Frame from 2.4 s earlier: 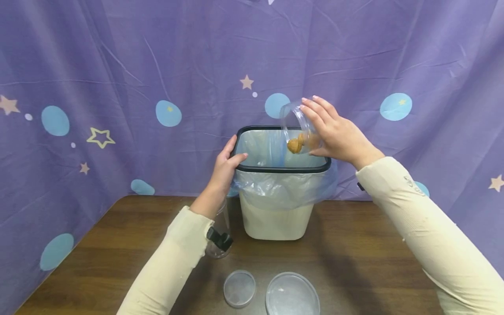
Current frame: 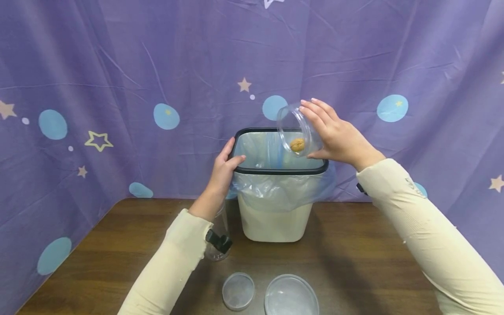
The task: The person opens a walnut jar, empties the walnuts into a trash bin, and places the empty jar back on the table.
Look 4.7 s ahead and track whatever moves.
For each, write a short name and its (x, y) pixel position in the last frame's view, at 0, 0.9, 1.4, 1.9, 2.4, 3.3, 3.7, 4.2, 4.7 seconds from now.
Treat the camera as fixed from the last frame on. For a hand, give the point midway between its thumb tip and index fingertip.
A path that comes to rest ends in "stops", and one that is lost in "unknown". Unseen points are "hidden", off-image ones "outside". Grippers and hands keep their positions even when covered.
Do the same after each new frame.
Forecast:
wide clear plastic jar: (301, 129) (296, 134) (302, 128) (300, 128) (297, 130) (303, 127) (296, 129) (296, 129) (329, 118)
right hand: (300, 136) (297, 139) (303, 134) (302, 134) (299, 136) (303, 134) (297, 140) (298, 138) (333, 126)

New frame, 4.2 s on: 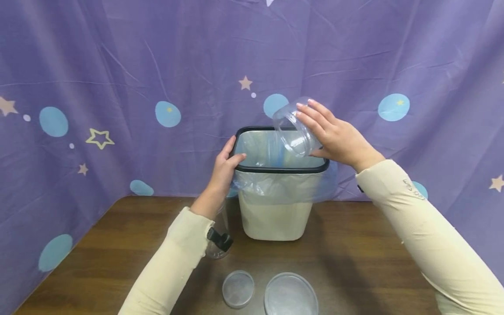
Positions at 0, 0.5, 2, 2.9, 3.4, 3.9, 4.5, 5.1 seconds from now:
wide clear plastic jar: (298, 128) (331, 116) (366, 199) (353, 248) (343, 256) (341, 260) (338, 266) (337, 268)
right hand: (299, 137) (334, 125) (369, 205) (358, 245) (349, 251) (346, 252) (344, 258) (343, 263)

